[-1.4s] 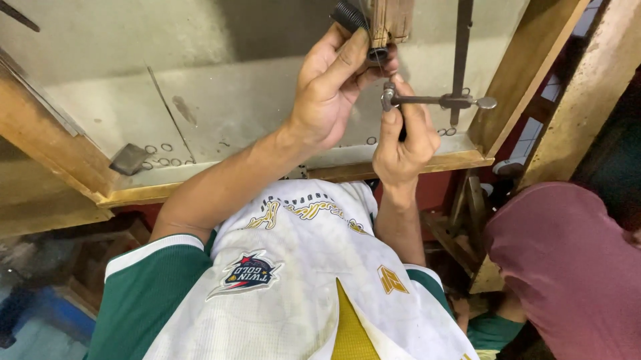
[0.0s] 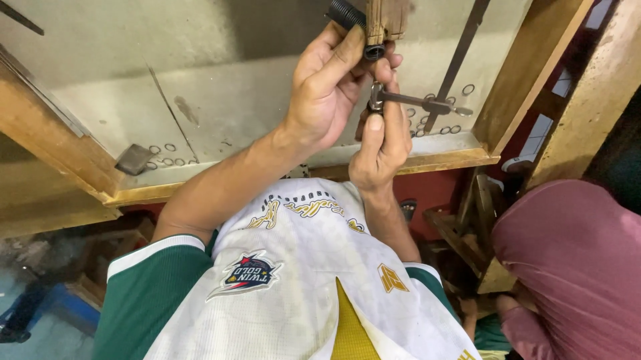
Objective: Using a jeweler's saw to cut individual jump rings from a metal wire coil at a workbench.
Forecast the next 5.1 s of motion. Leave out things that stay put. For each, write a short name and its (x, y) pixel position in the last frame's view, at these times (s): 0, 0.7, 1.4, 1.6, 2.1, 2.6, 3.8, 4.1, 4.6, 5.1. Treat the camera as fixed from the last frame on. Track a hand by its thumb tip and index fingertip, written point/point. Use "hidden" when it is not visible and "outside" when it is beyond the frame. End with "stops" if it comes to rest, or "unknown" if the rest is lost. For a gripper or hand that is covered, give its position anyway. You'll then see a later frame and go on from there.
jeweler's saw: (453, 70) (401, 83) (394, 78) (394, 79) (391, 81) (390, 92) (383, 106) (388, 83) (381, 98) (386, 76)
dark metal wire coil: (356, 24) (363, 23) (369, 29) (371, 29) (374, 39) (374, 41) (373, 46) (375, 46) (367, 31) (368, 33)
left hand: (355, 38)/(372, 26) (361, 33)/(378, 27) (364, 41)/(386, 30) (366, 44)/(381, 27) (366, 43)/(384, 39) (365, 45)/(381, 35) (359, 42)/(377, 34) (361, 42)/(379, 40) (363, 42)/(381, 25) (365, 43)/(381, 33)
right hand: (378, 118)/(392, 81) (367, 130)/(391, 102) (364, 126)/(382, 98) (364, 125)/(383, 97) (363, 128)/(380, 105) (362, 138)/(380, 111) (359, 144)/(372, 122) (360, 129)/(367, 109) (363, 143)/(378, 119) (366, 141)/(380, 116)

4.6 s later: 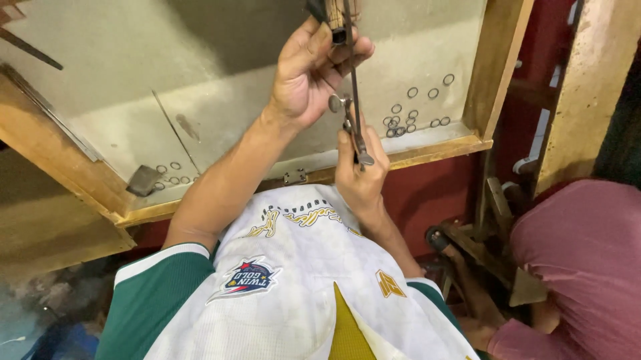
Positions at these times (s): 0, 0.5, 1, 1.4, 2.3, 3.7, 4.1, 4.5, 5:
jeweler's saw: (354, 85) (354, 63) (351, 35) (349, 42) (351, 64) (367, 82) (362, 95) (329, 99) (301, 101)
dark metal wire coil: (327, 20) (327, 21) (326, 18) (325, 20) (323, 20) (332, 33) stops
small bunch of cut jump rings: hidden hidden hidden hidden hidden (348, 71) (333, 108) (320, 115) (313, 109)
left hand: (327, 33)/(342, 19) (329, 33)/(343, 25) (330, 34)/(346, 18) (329, 33)/(345, 20) (326, 31)/(341, 20) (337, 72)/(351, 32) (317, 107)/(328, 104) (302, 113)/(318, 113) (305, 115)/(313, 112)
right hand: (343, 130)/(354, 105) (346, 126)/(355, 101) (340, 107)/(348, 81) (340, 110)/(350, 83) (342, 127)/(352, 101) (346, 146)/(360, 121) (342, 161)/(347, 146) (332, 161)/(340, 148) (334, 156)/(336, 141)

